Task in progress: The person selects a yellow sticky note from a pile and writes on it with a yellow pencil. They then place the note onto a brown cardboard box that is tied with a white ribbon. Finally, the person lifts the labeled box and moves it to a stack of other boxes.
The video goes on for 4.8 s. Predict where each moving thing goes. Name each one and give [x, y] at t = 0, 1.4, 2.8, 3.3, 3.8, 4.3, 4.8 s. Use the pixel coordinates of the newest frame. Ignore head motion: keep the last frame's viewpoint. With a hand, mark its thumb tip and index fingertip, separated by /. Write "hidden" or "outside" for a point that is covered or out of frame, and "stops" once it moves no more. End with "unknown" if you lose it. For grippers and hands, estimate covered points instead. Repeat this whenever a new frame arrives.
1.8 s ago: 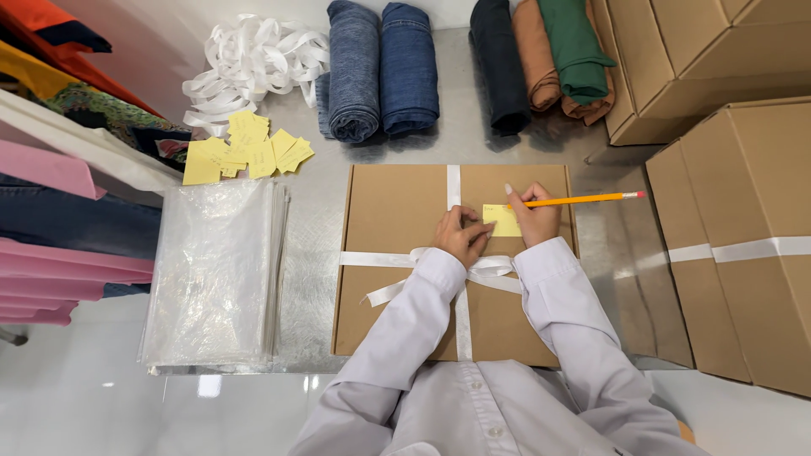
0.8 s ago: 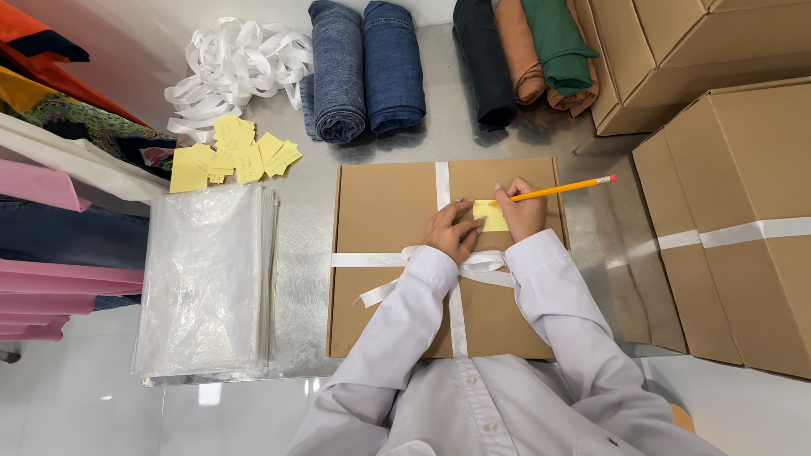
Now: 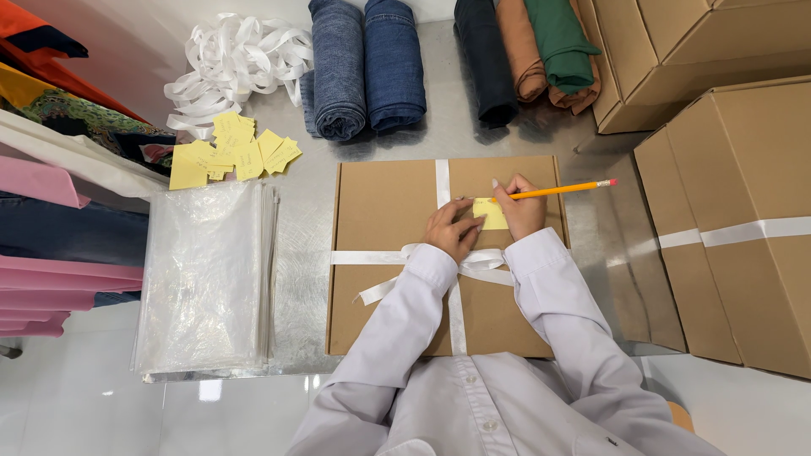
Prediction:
yellow pencil: [553, 191] [554, 193] [561, 191] [561, 193] [558, 192] [574, 193] [573, 193]
right hand: [496, 183]/[505, 195] [501, 187]/[508, 198] [508, 188]/[514, 198] [510, 190]/[514, 201] [511, 194]/[515, 204] [518, 187]/[524, 198] [515, 186]/[522, 199]

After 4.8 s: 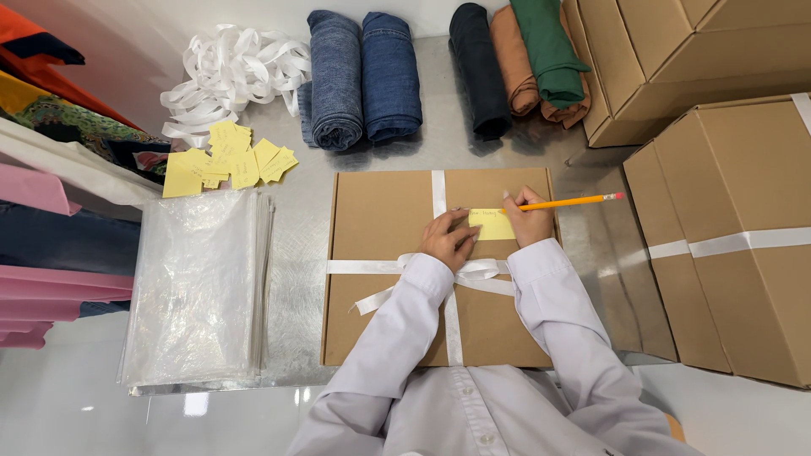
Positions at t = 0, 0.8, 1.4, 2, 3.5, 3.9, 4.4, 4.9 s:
yellow pencil: [563, 203] [564, 203] [564, 202] [564, 206] [572, 207] [578, 203] [603, 211] [537, 209]
right hand: [507, 196]/[513, 208] [512, 197]/[518, 209] [513, 199]/[518, 210] [516, 198]/[521, 209] [523, 202]/[528, 213] [529, 201]/[533, 211] [539, 199]/[546, 209] [486, 204]/[492, 216]

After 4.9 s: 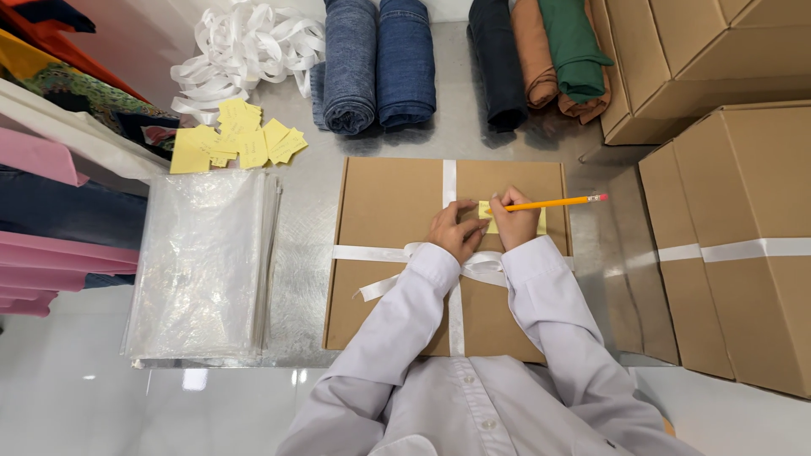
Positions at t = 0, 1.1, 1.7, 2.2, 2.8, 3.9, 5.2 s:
yellow pencil: [547, 204] [547, 205] [548, 203] [569, 206] [567, 203] stops
right hand: [496, 196]/[502, 208] [497, 196]/[502, 209] [499, 196]/[504, 209] [513, 194]/[518, 206] [510, 195]/[516, 207] [501, 196]/[509, 208] [512, 198]/[517, 210]

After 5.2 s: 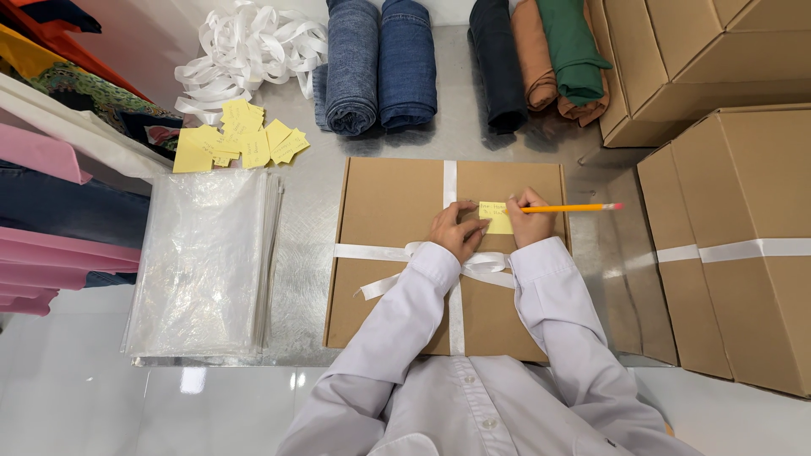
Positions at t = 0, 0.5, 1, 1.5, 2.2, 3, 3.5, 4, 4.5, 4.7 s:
yellow pencil: [563, 208] [572, 206] [568, 208] [573, 207] [575, 209] [591, 208] stops
right hand: [513, 199]/[518, 210] [515, 198]/[522, 210] [517, 201]/[523, 213] [519, 204]/[525, 214] [525, 203]/[529, 213] stops

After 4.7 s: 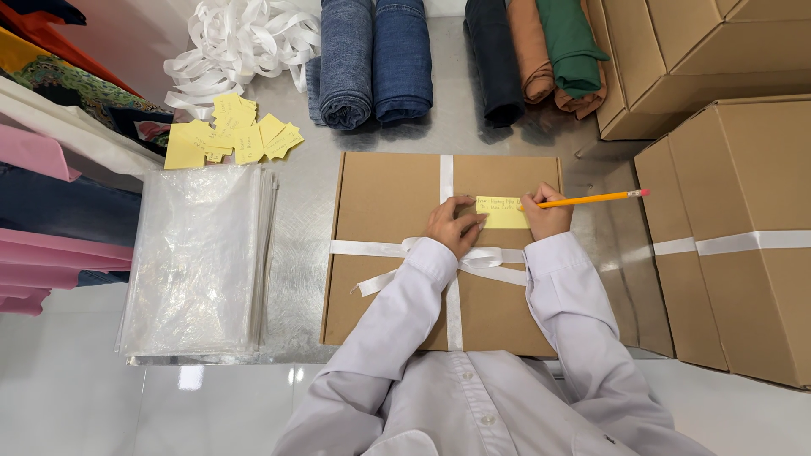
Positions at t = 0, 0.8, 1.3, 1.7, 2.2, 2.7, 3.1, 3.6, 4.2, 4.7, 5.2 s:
yellow pencil: [584, 199] [583, 202] [588, 201] [592, 205] [599, 205] [593, 207] [593, 204] [607, 215] [619, 212] [573, 174] [323, 130]
yellow sticky note: [508, 213] [509, 213] [509, 213] [509, 212] [510, 213] [509, 213] [507, 213] [508, 213] [508, 210] [455, 167] [248, 199]
left hand: [481, 226]/[483, 220] [480, 226]/[482, 220] [481, 226]/[483, 220] [481, 227]/[482, 220] [480, 227]/[482, 219] [481, 227]/[482, 220] [479, 227]/[481, 220] [479, 229]/[481, 221] [491, 227]/[475, 194] [433, 178]/[422, 170] [225, 218]/[214, 218]
right hand: [527, 194]/[532, 207] [530, 195]/[536, 206] [535, 195]/[540, 206] [538, 196]/[543, 206] [541, 194]/[546, 205] [538, 196]/[542, 207] [539, 196]/[544, 207] [552, 196]/[555, 205] [556, 176]/[562, 193] [494, 153]/[502, 148] [305, 177]/[316, 183]

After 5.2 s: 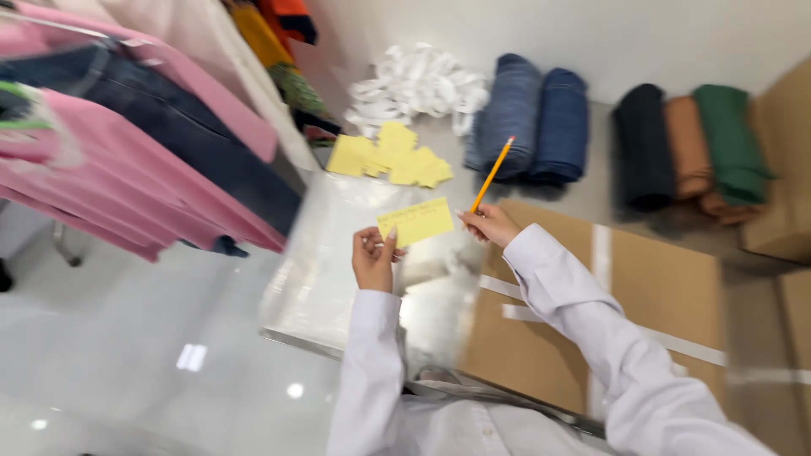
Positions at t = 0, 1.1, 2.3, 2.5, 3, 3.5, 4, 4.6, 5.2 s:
yellow pencil: [490, 179] [431, 189] [445, 197] [439, 187] [447, 160] [437, 154] stops
yellow sticky note: [416, 222] [331, 194] [335, 200] [338, 200] [333, 198] [336, 196] [490, 246] [655, 303] [641, 307]
left hand: [393, 233]/[379, 230] [309, 201]/[306, 200] [312, 205]/[310, 205] [314, 205]/[312, 205] [311, 204]/[307, 203] [313, 201]/[310, 201] [419, 233]/[422, 238] [619, 304]/[612, 298] [634, 328]/[618, 311]
right hand: [460, 214]/[466, 222] [431, 216]/[435, 228] [447, 221]/[453, 227] [440, 210]/[449, 216] [445, 186]/[454, 192] [436, 180]/[438, 188] [518, 252]/[519, 246] [696, 314]/[697, 302] [675, 313]/[674, 306]

